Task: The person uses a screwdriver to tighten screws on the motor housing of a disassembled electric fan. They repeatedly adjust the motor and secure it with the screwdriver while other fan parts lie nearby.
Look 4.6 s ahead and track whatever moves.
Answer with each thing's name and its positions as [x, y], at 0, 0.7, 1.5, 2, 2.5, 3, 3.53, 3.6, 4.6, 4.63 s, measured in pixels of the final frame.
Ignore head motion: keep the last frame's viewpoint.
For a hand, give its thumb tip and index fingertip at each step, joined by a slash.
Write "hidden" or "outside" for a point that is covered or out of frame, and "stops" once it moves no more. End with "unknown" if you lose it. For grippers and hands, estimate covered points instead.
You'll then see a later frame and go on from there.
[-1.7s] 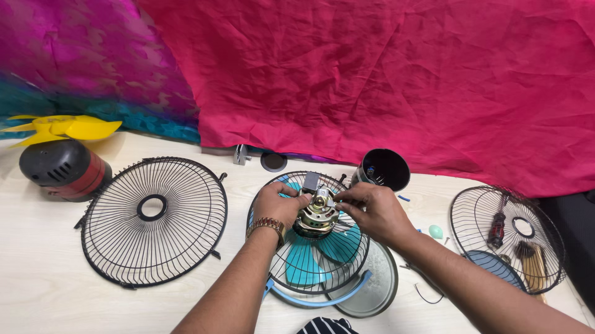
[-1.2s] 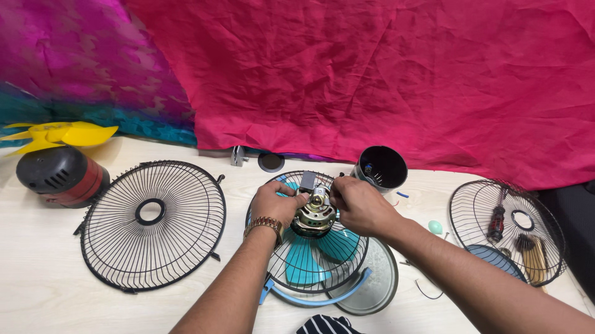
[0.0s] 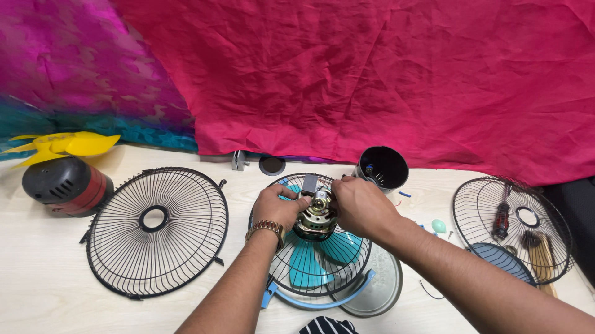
small silver screw: hidden hidden hidden hidden hidden hidden [355, 200] [349, 198] [331, 208] [332, 207]
left hand: [310, 201]/[295, 201] [309, 201]/[294, 200] [304, 196]/[291, 197] [301, 195]/[288, 198] [300, 194]/[288, 198] [300, 196]/[288, 200] [306, 203]/[295, 205] [307, 203]/[296, 205] stops
right hand: [337, 206]/[341, 199] [330, 203]/[333, 193] [458, 253]/[458, 253] [482, 304]/[491, 299] [480, 304]/[478, 297] [471, 273]/[471, 268] [363, 204]/[360, 195] [355, 203]/[352, 197] [337, 211]/[335, 204] [337, 211]/[336, 204]

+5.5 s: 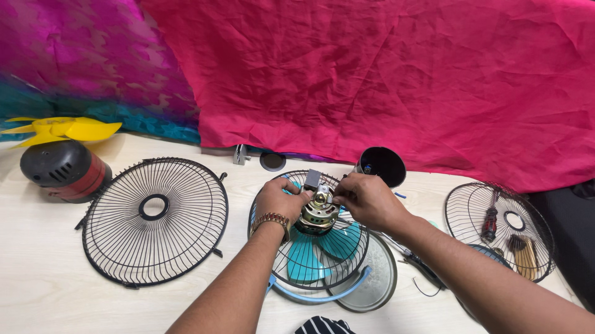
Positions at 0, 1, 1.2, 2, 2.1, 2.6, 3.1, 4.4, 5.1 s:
small metal mounting bracket: [324, 191] [335, 182] [333, 176] [326, 197] [329, 197] [329, 201] [328, 205] [326, 198] [323, 196]
left hand: [311, 196]/[297, 198] [308, 197]/[296, 195] [307, 199]/[297, 190] [320, 197]/[323, 188] [323, 191]/[328, 185] [333, 195]/[334, 191] [323, 194]/[330, 193] [302, 193]/[307, 173] [317, 213]/[321, 179]
right hand: [334, 201]/[337, 197] [349, 181]/[343, 174] [347, 188]/[339, 184] [343, 220]/[332, 218] [342, 223]/[334, 221] [347, 226]/[343, 217] [340, 207]/[338, 204] [331, 199]/[328, 194] [326, 200]/[322, 196]

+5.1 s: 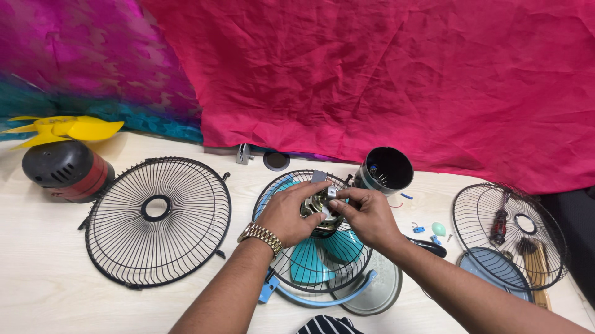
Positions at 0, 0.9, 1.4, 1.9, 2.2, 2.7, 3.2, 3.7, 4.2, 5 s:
small silver screw: hidden hidden hidden hidden hidden hidden hidden [436, 229] [340, 212] [331, 216]
left hand: [324, 219]/[328, 183] [326, 225]/[326, 186] [326, 221]/[326, 183] [324, 221]/[319, 184] [328, 221]/[321, 184] [331, 221]/[322, 186] [331, 220]/[320, 185] [330, 223]/[321, 187] [332, 226]/[325, 189] [333, 229]/[326, 191]
right hand: [333, 204]/[329, 200] [333, 206]/[329, 201] [349, 212]/[345, 204] [469, 268]/[473, 270] [462, 281]/[466, 272] [459, 275]/[462, 273] [468, 275]/[468, 266] [436, 233]/[437, 228] [343, 214]/[341, 208] [339, 219]/[336, 215]

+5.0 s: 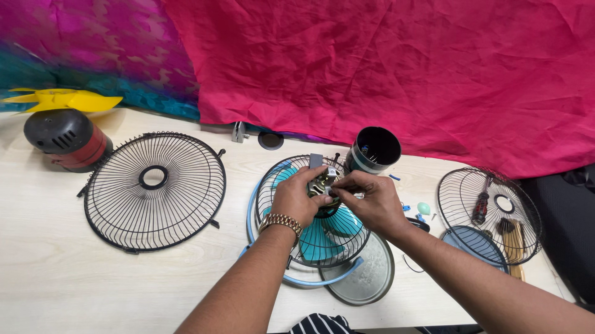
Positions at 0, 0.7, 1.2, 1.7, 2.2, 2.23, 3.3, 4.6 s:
small metal mounting bracket: [330, 180] [331, 181] [340, 166] [333, 180] [338, 180] stops
small silver screw: [330, 189] hidden hidden hidden hidden hidden [349, 175] [337, 183]
left hand: [331, 201]/[325, 166] [331, 204]/[311, 152] [330, 204]/[309, 155] [320, 187]/[315, 181] [318, 186]/[312, 184] stops
right hand: [337, 192]/[335, 188] [350, 170]/[346, 171] [346, 176]/[349, 173] [339, 187]/[336, 174] [365, 180]/[359, 170] [366, 180]/[359, 172] [355, 172]/[354, 169] [341, 186]/[341, 181]

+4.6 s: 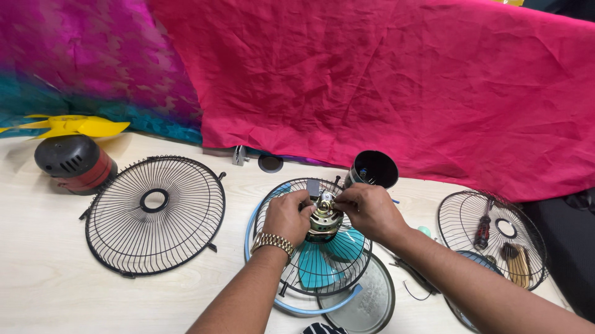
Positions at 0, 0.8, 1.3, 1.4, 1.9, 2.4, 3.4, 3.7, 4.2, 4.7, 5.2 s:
small silver screw: [334, 202] hidden hidden hidden hidden hidden hidden hidden hidden [343, 189] [321, 198]
right hand: [338, 206]/[338, 201] [339, 211]/[344, 206] [344, 215]/[342, 205] [343, 215]/[340, 207] [338, 212]/[347, 210] [343, 213]/[344, 204] [344, 213]/[350, 206] [345, 210]/[351, 204] [344, 213]/[344, 205] [347, 191]/[348, 188] [325, 200]/[326, 194]

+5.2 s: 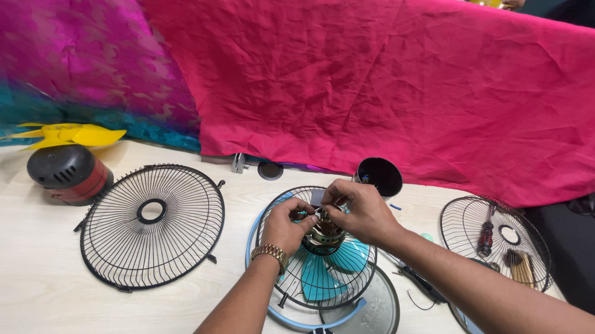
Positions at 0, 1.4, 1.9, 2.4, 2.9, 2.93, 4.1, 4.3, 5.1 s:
right hand: [327, 208]/[328, 202] [316, 211]/[313, 203] [315, 215]/[319, 205] [320, 214]/[323, 209] [314, 214]/[321, 206] [313, 214]/[321, 207] [314, 217]/[318, 208] [314, 214]/[324, 207] [400, 241]/[406, 239]

